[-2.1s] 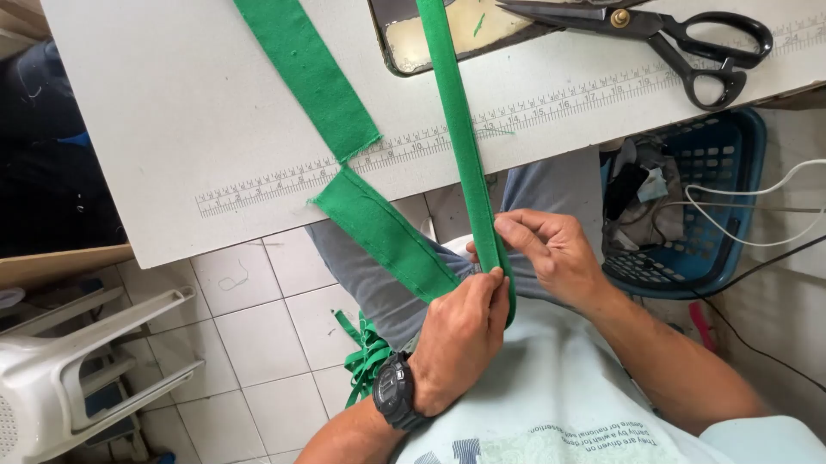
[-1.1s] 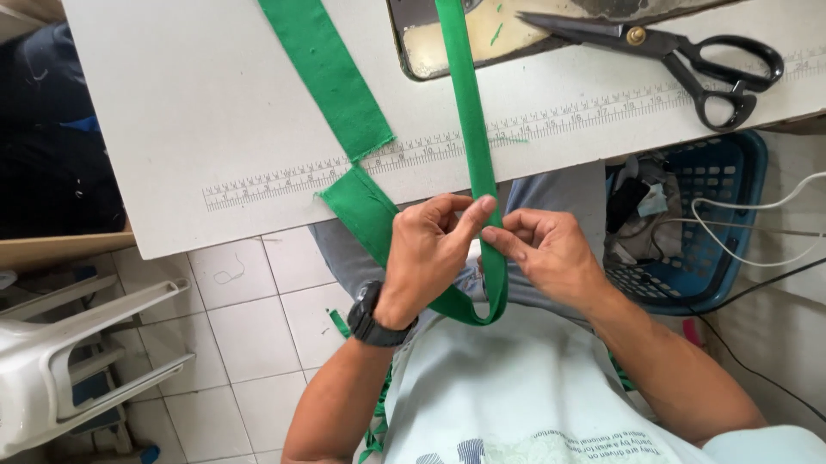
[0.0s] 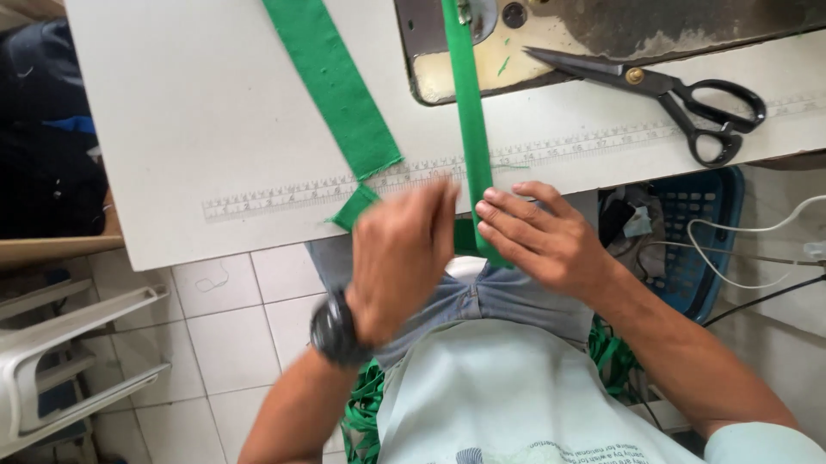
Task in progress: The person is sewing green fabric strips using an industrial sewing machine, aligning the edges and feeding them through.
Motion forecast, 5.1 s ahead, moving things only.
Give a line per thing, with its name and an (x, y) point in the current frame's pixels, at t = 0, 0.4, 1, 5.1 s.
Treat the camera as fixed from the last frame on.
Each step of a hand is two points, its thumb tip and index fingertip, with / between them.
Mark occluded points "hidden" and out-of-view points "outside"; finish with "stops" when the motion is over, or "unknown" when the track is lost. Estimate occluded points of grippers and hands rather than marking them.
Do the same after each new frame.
flat green fabric strip: (336, 88) (336, 88) (336, 88) (315, 88)
left hand: (457, 192)/(453, 191) (468, 101)/(461, 51) (485, 119)/(459, 68) outside
right hand: (486, 236)/(475, 231) (487, 223)/(491, 229) (499, 231)/(482, 223) (583, 97)/(578, 67)

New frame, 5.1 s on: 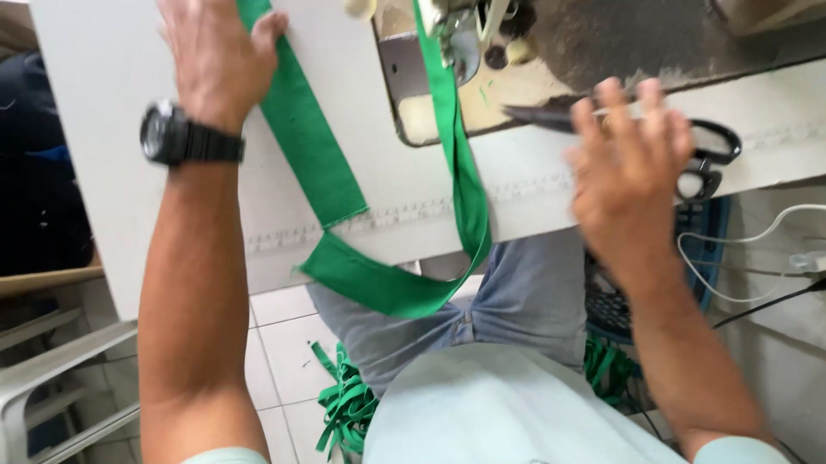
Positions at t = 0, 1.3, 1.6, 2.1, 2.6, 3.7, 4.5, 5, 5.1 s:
black tailor scissors: (645, 131) (696, 107) stops
folded green fabric strip: (470, 206) (473, 231) (475, 229) (466, 228) (470, 227) (474, 229) (469, 218) stops
flat green fabric strip: (303, 129) (330, 176) stops
left hand: (265, 36)/outside (486, 315)/(476, 312) (499, 339)/(485, 349) (473, 362)/(481, 368) (502, 360)/(486, 362) (494, 282)/(489, 283) (464, 135)/(437, 89) (466, 151)/(456, 101) (463, 156)/(459, 109)
right hand: (573, 139)/(567, 112) (491, 309)/(484, 294) (489, 299)/(480, 287) (484, 298)/(478, 291) (476, 292)/(484, 306) (485, 300)/(486, 314) (489, 272)/(480, 266) (492, 282)/(478, 267) (488, 284)/(478, 268)

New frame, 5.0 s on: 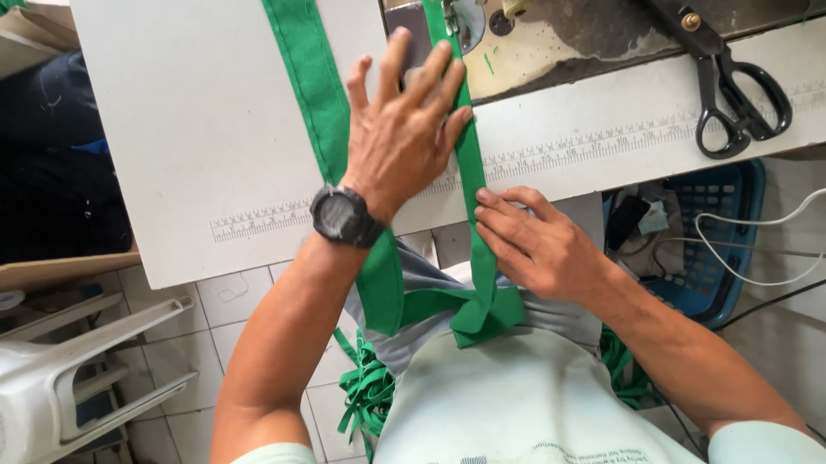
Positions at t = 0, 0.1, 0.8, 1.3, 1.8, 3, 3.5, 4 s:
folded green fabric strip: (472, 180) (472, 180) (476, 183) (478, 179) (471, 175) (468, 163) (463, 145) (466, 141)
left hand: (468, 116)/(457, 65) (467, 122)/(461, 74) (477, 163)/(480, 104) (465, 168)/(464, 122) (474, 154)/(466, 106) (466, 105)/(455, 60) unknown

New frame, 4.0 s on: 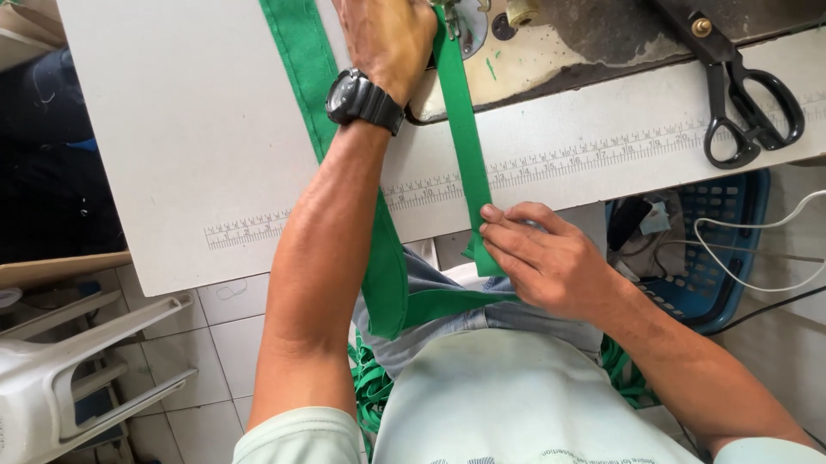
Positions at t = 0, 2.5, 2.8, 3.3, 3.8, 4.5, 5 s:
folded green fabric strip: (467, 148) (460, 140) (484, 181) (469, 207) (469, 204) (471, 203) (469, 195)
left hand: (403, 3)/(409, 11) outside (491, 310)/(470, 297) (474, 316)/(466, 323) (465, 329)/(455, 348) (476, 323)/(486, 322) (481, 320)/(486, 315)
right hand: (494, 241)/(486, 241) (491, 274)/(492, 251) (520, 245)/(524, 224) (487, 302)/(489, 305) (483, 274)/(491, 293) (490, 269)/(480, 264) (479, 276)/(488, 278)

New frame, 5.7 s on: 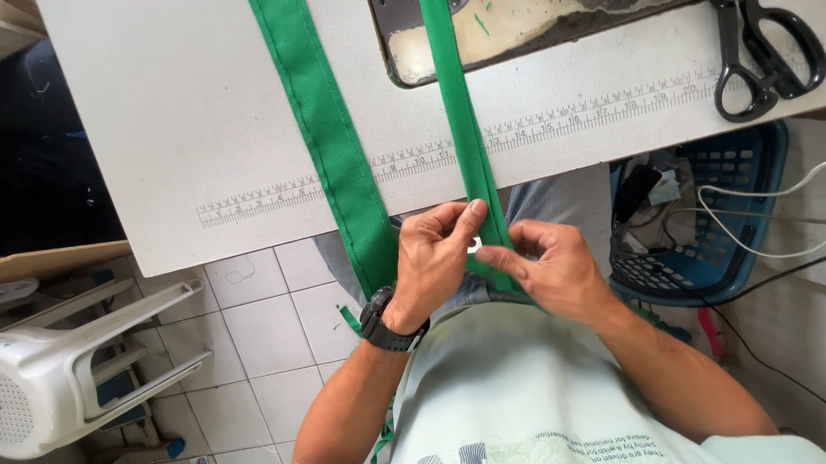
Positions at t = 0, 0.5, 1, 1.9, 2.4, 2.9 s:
folded green fabric strip: (469, 148) (468, 150) (466, 143) (455, 119) stops
left hand: (480, 204)/(487, 214) (493, 217)/(491, 222) (492, 224)/(488, 239) (426, 23)/(418, 61) (457, 46)/(421, 18) (472, 94)/(437, 39)
right hand: (484, 250)/(497, 259) (494, 236)/(514, 270) (517, 232)/(507, 214) (468, 213)/(477, 223) (496, 212)/(477, 209) (491, 210)/(481, 211)

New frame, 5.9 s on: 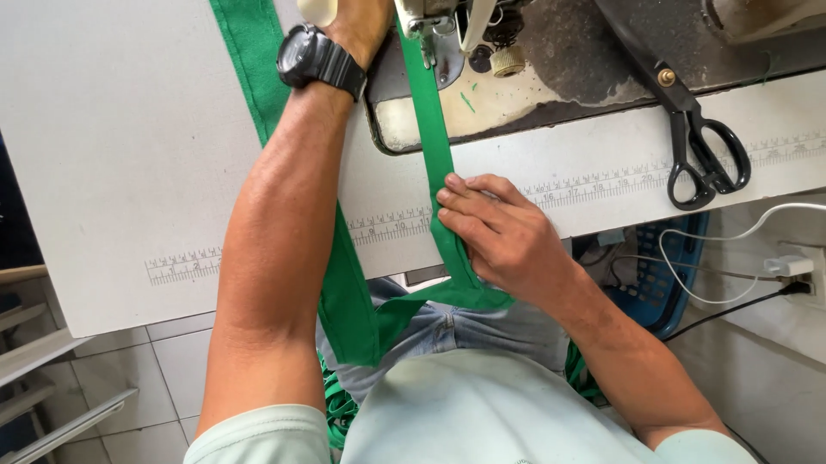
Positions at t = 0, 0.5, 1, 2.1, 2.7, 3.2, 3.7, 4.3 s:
folded green fabric strip: (436, 148) (433, 122) (440, 143) (440, 143) (442, 144) (439, 149) (433, 141) (433, 148)
flat green fabric strip: (342, 271) (342, 271) (342, 271) (302, 253) (281, 271) (301, 245) (311, 225) (318, 225)
right hand: (453, 218)/(437, 217) (441, 166)/(424, 167) (522, 229)/(470, 185) (506, 232)/(522, 219) (468, 236)/(467, 217) (471, 243)/(461, 225) (466, 249)/(459, 227) (464, 255)/(461, 239)

